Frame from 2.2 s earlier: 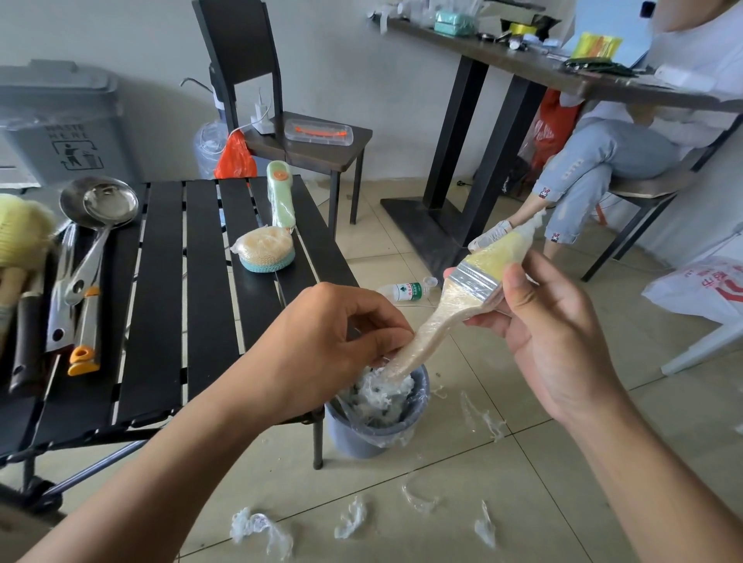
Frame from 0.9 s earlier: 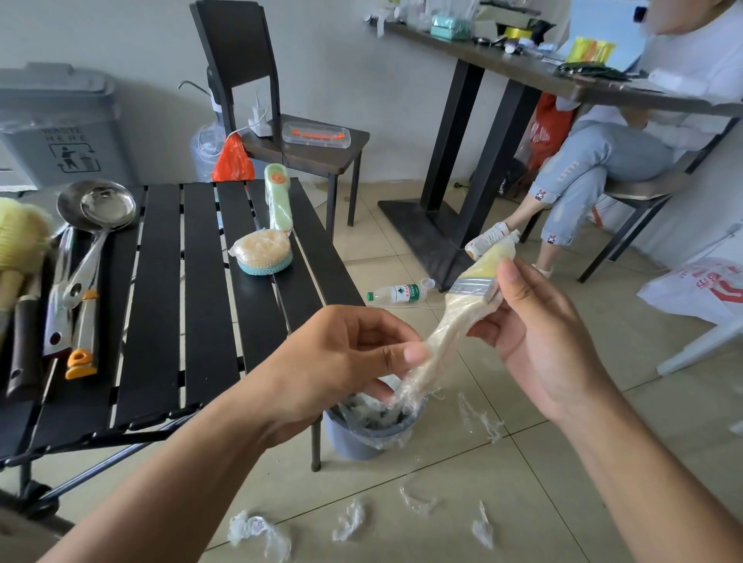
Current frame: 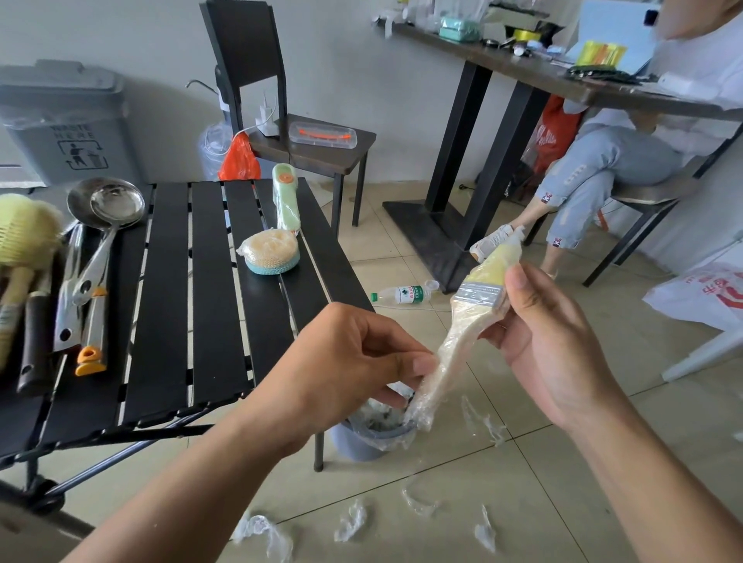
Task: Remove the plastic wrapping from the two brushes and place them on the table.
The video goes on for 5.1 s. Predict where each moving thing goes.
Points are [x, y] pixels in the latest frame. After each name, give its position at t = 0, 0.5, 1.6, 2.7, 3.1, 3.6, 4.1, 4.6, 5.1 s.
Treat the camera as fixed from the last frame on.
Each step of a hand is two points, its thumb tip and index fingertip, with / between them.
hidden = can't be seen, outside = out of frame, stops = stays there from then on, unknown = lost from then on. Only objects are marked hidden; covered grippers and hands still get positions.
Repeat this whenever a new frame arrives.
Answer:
wooden paintbrush with pale yellow bristles: [471, 313] [474, 310] [474, 319] [494, 302] [454, 324] [435, 330] [435, 330] [436, 329] [427, 317]
left hand: [427, 362]/[428, 366] [413, 346]/[414, 363] [424, 359]/[415, 372] [457, 371]/[431, 346] [437, 339]/[435, 314] [437, 324]/[430, 316] [423, 313]/[434, 315] [441, 347]/[443, 310] [425, 346]/[427, 303]
right hand: [513, 267]/[482, 273] [514, 265]/[482, 277] [496, 268]/[480, 291] [544, 254]/[506, 293] [473, 274]/[453, 302] [471, 284]/[413, 314] [472, 281]/[424, 307] [534, 258]/[510, 259] [549, 254]/[523, 266]

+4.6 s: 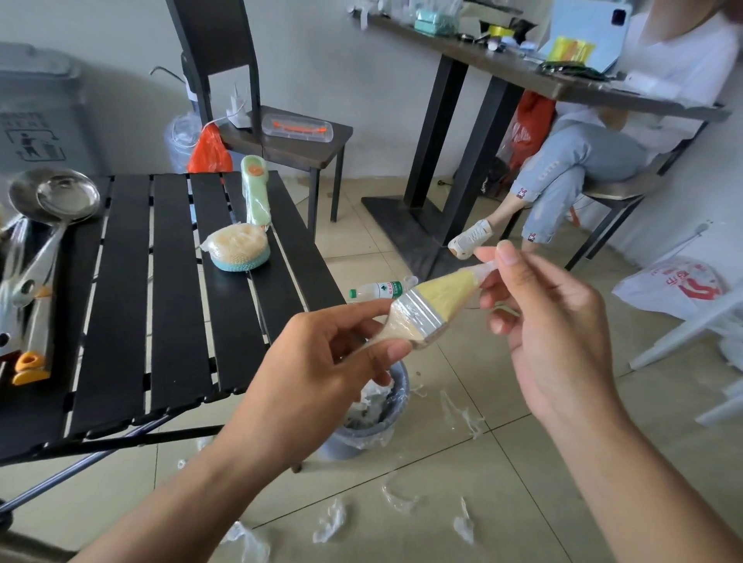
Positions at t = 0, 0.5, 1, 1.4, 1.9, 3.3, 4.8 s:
wooden paintbrush with pale yellow bristles: [405, 325] [397, 313] [378, 306] [386, 312] [409, 316] [482, 286] [485, 291]
left hand: [409, 343]/[411, 305] [395, 342]/[396, 298] [359, 329]/[369, 288] [361, 332]/[373, 298] [387, 316]/[403, 346] [364, 298]/[362, 318] [379, 348]/[380, 350]
right hand: [505, 250]/[481, 252] [519, 245]/[493, 259] [493, 274]/[483, 267] [495, 285]/[494, 282] [434, 299]/[420, 281] [514, 273]/[496, 255] [519, 279]/[498, 250]

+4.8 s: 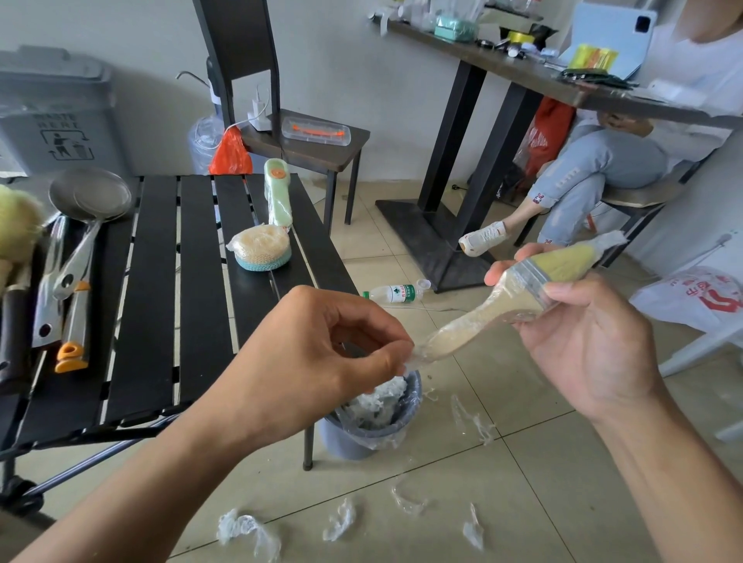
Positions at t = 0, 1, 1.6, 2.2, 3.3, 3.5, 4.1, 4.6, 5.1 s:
wooden paintbrush with pale yellow bristles: [509, 297] [518, 286] [513, 287] [515, 288] [487, 285] [482, 283] [473, 278] [443, 290] [438, 289]
left hand: [404, 350]/[405, 352] [444, 369]/[405, 328] [411, 328]/[397, 334] [412, 326]/[401, 327] [379, 314]/[365, 331] [380, 315]/[356, 314] [373, 310]/[375, 314] [389, 317]/[373, 308] [380, 316]/[372, 322]
right hand: [541, 287]/[521, 257] [569, 239]/[533, 257] [568, 225]/[532, 258] [554, 236]/[531, 264] [510, 269]/[502, 256] [501, 271]/[500, 255] [502, 269]/[497, 251] [470, 280]/[467, 259] [463, 279]/[460, 260]

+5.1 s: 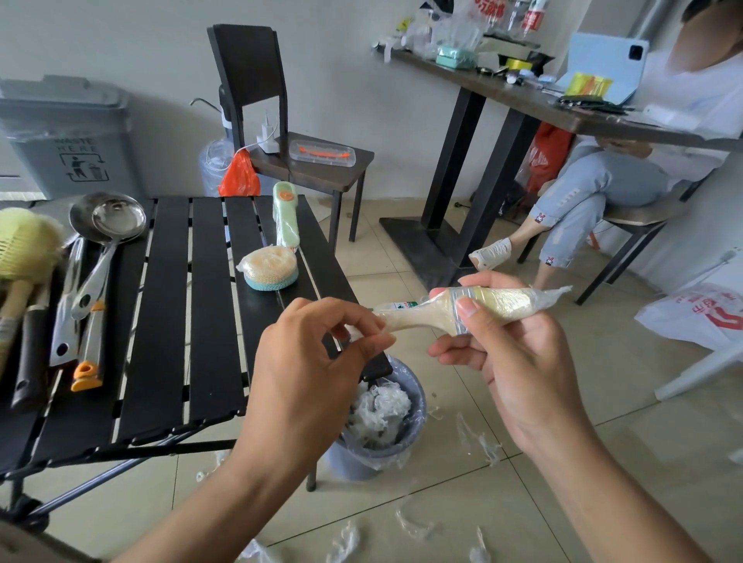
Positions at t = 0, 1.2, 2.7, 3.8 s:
wooden paintbrush with pale yellow bristles: [441, 311] [413, 318] [401, 331] [387, 348]
left hand: [385, 337]/[378, 343] [374, 334]/[367, 339] [384, 331]/[375, 338] [385, 350]/[373, 359]
right hand: [466, 302]/[462, 284] [437, 321]/[434, 301] [411, 335]/[417, 312] [400, 354]/[397, 330]

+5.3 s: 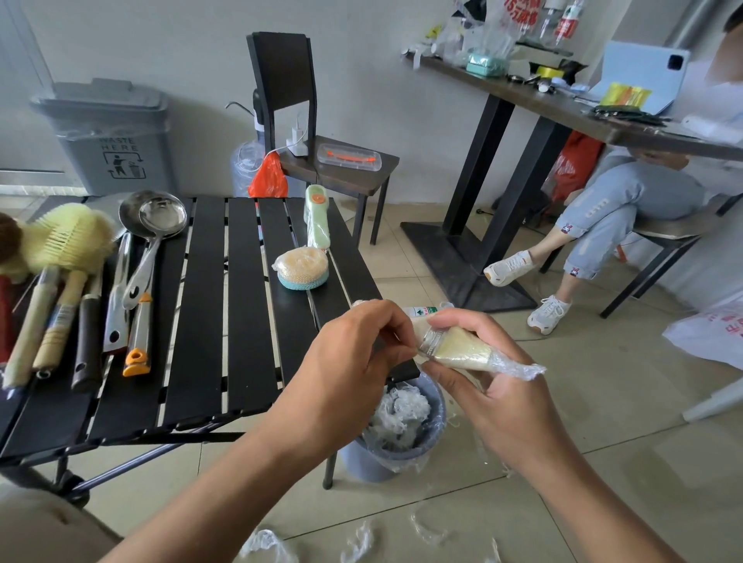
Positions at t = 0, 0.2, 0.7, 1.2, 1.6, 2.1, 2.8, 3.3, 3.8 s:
left hand: [397, 350]/[403, 351] [411, 349]/[415, 345] [432, 369]/[416, 337] [417, 351]/[410, 351] [399, 330]/[401, 336] [414, 346]/[407, 346] [424, 360]/[410, 357] [427, 365]/[411, 337] [414, 351]/[404, 352]
right hand: [430, 364]/[435, 324] [427, 362]/[434, 322] [435, 360]/[439, 320] [431, 365]/[437, 321] [441, 358]/[451, 318] [443, 368]/[443, 325] stops

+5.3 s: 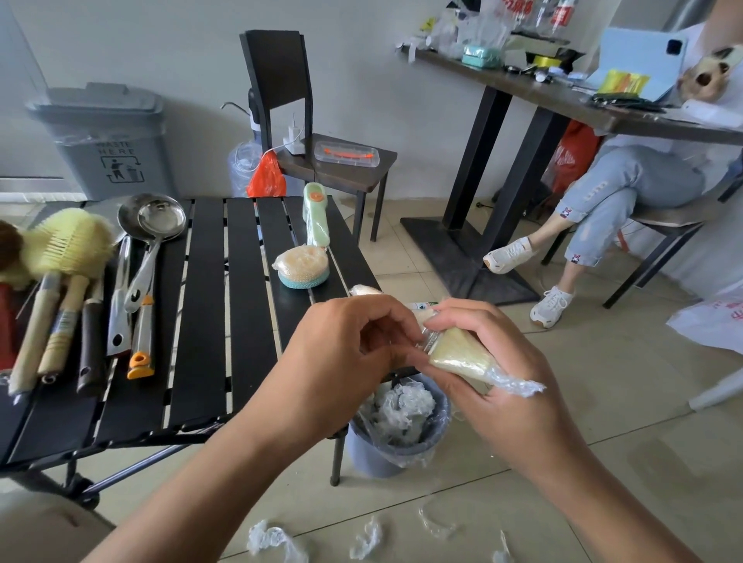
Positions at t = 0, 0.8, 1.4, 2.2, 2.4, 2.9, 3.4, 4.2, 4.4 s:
wooden paintbrush with pale yellow bristles: [427, 334] [435, 338] [429, 355] [427, 358] [430, 351] [429, 363] [422, 358] [452, 364] [454, 362]
left hand: [418, 358]/[418, 349] [439, 366]/[429, 361] [408, 313]/[399, 321] [415, 340]/[415, 342] [418, 322]/[423, 337] [413, 330]/[416, 331] [391, 321]/[394, 333] [432, 324]/[422, 320] [420, 324]/[420, 345]
right hand: [424, 362]/[436, 324] [421, 362]/[434, 323] [434, 351]/[425, 337] [430, 357]/[431, 346] [430, 356]/[433, 347] [424, 366]/[423, 350] [427, 362]/[426, 349] [434, 348]/[431, 334] [438, 345]/[433, 334]

